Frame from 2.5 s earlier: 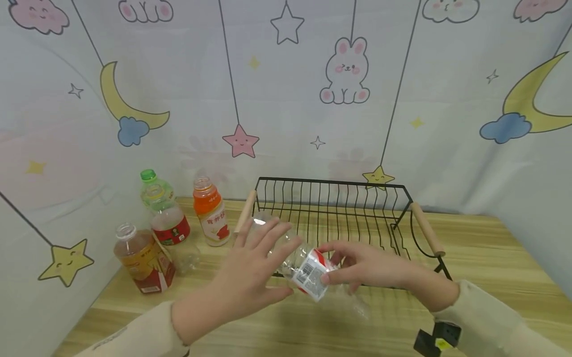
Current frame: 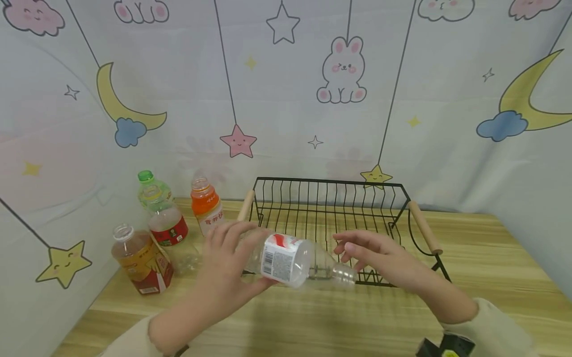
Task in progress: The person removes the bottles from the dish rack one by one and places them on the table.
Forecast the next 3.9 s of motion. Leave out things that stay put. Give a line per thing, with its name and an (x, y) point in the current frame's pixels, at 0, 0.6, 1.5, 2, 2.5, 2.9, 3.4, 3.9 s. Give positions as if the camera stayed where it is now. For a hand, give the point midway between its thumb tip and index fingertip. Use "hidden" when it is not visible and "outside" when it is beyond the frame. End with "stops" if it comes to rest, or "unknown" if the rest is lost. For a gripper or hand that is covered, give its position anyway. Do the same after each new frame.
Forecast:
clear plastic bottle with red and white label: (282, 259) (228, 235) (200, 242) (196, 253) (196, 255) (197, 257) stops
left hand: (270, 256) (226, 234) (194, 243) (191, 252) (191, 256) (192, 259) stops
right hand: (333, 242) (340, 249) (328, 268) stops

